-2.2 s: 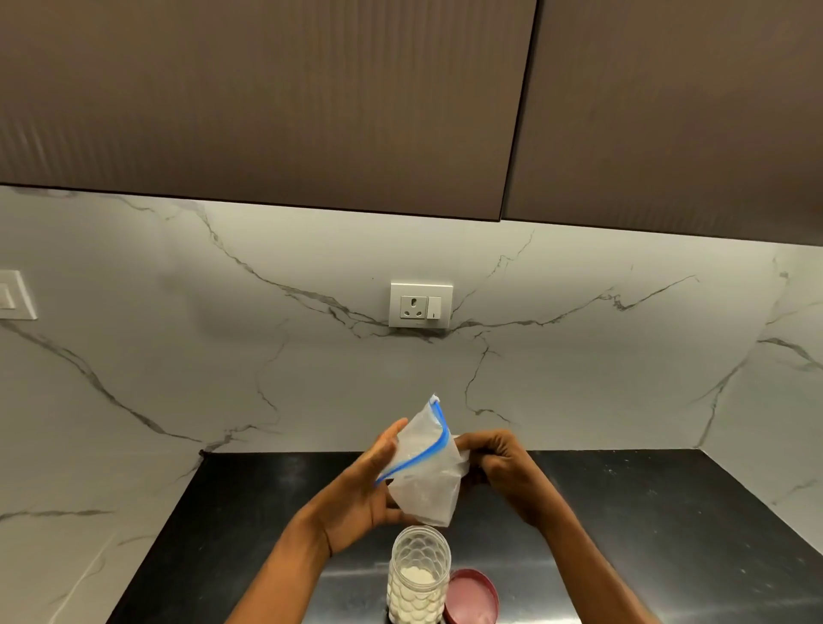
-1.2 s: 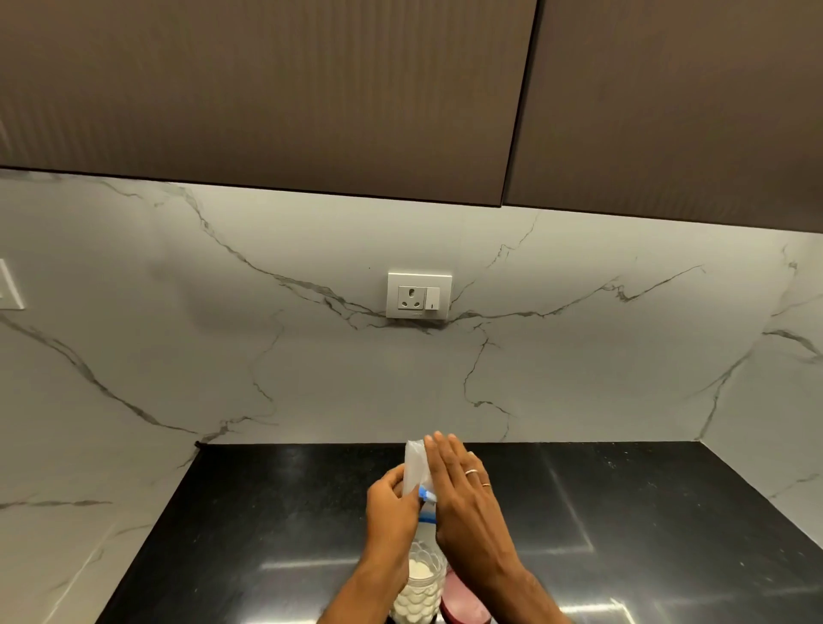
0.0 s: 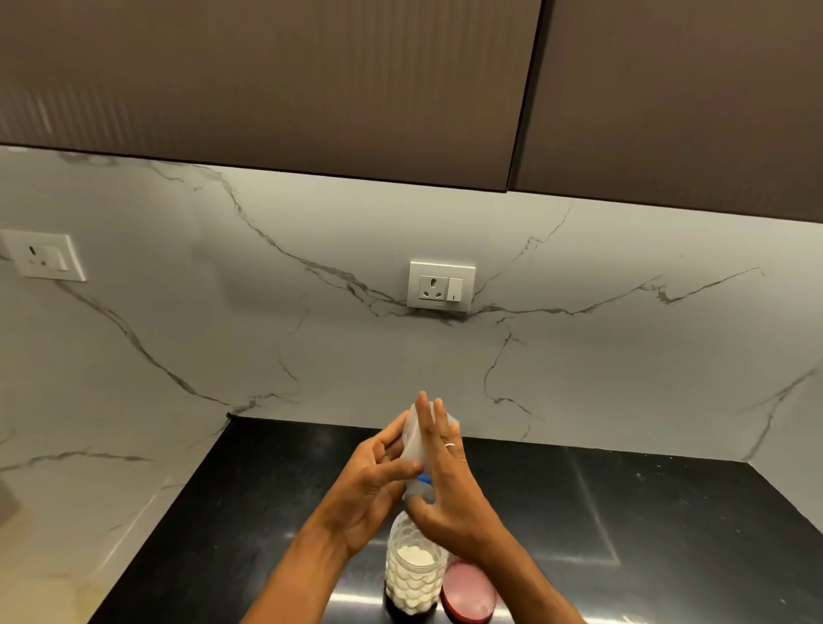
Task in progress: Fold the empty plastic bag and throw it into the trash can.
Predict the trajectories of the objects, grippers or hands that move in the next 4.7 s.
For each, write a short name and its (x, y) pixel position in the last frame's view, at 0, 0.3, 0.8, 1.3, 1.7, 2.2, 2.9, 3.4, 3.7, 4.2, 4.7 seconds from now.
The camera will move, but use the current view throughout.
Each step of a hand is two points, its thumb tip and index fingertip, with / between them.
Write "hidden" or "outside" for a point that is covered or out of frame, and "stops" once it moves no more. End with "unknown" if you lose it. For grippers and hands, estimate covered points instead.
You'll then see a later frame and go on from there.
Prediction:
clear plastic bag with blue zip strip: (418, 448) (414, 451) (321, 484) (164, 474) (73, 498) (43, 600) outside outside hidden hidden hidden
left hand: (428, 468)/(427, 416) (396, 476)/(396, 412) (333, 501)/(307, 460) (179, 492)/(175, 491) (87, 511)/(89, 510) (50, 605)/(48, 621) outside outside (67, 586)/(70, 592) (76, 494)/(86, 490) (301, 411)/(306, 405)
right hand: (407, 487)/(424, 395) (416, 427)/(442, 356) (334, 481)/(338, 455) (176, 475)/(189, 460) (82, 493)/(90, 483) (56, 594)/(65, 581) outside (122, 615)/(131, 617) (90, 566)/(87, 563) (103, 469)/(98, 467) (327, 385)/(319, 379)

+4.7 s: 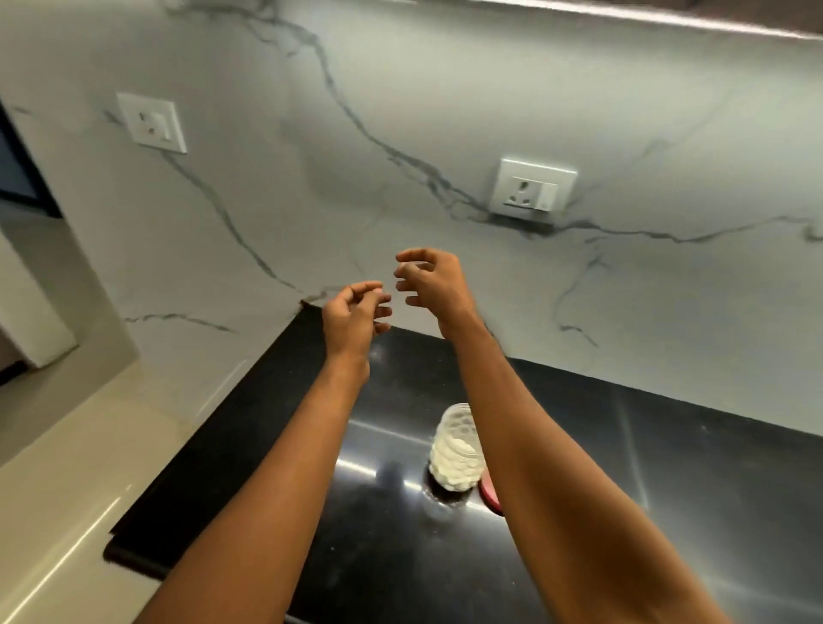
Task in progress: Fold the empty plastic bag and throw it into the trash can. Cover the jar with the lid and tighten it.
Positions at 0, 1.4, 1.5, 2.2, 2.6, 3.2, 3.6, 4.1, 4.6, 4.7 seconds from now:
clear textured jar of white powder: (458, 450) (471, 427) (477, 411) (494, 296) (502, 309) (499, 311) (500, 310) (495, 311) (502, 314) (507, 317)
round dark red jar lid: (492, 493) (518, 446) (530, 412) (534, 241) (517, 245) (505, 247) (504, 246) (501, 248) (509, 250) (514, 257)
left hand: (377, 291)/(383, 287) (489, 465)/(468, 408) (496, 445)/(476, 389) (522, 314)/(500, 260) (529, 324)/(506, 265) (528, 323)/(502, 269) (528, 323)/(504, 267) (526, 324)/(499, 265) (530, 329)/(506, 270) (533, 332)/(510, 273)
right hand: (404, 270)/(397, 265) (499, 470)/(534, 403) (510, 439)/(544, 363) (526, 289)/(521, 218) (516, 290)/(495, 231) (490, 287)/(492, 234) (484, 277)/(490, 235) (507, 289)/(501, 234) (507, 292)/(492, 237) (494, 277)/(509, 241)

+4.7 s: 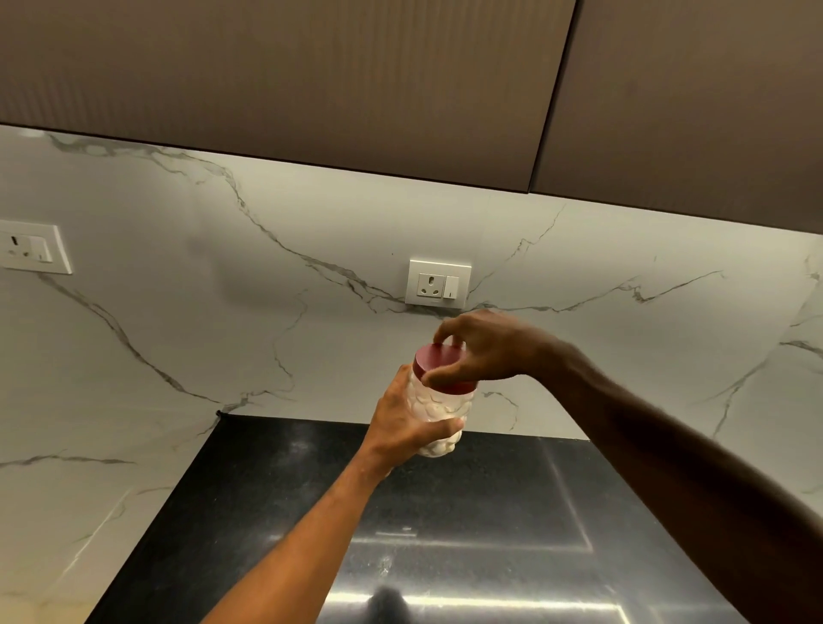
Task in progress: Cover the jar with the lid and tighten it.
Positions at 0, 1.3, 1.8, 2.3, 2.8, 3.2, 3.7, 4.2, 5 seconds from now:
clear textured jar of white powder: (441, 407) (435, 410) (433, 415) (437, 418) (439, 423) (438, 421) (435, 418) (432, 470) (425, 518)
round dark red jar lid: (445, 368) (441, 368) (438, 371) (437, 372) (443, 372) (442, 374) (439, 376) (436, 435) (426, 485)
left hand: (466, 417)/(435, 364) (467, 421)/(427, 362) (464, 425)/(427, 366) (466, 426)/(432, 369) (462, 430)/(440, 366) (462, 430)/(435, 369) (457, 431)/(421, 370) (449, 482)/(426, 422) (419, 535)/(413, 477)
right hand: (425, 375)/(430, 337) (441, 394)/(420, 335) (432, 397)/(415, 338) (422, 397)/(422, 339) (427, 404)/(427, 342) (428, 406)/(430, 341) (429, 414)/(450, 329) (416, 477)/(442, 422) (406, 528)/(435, 476)

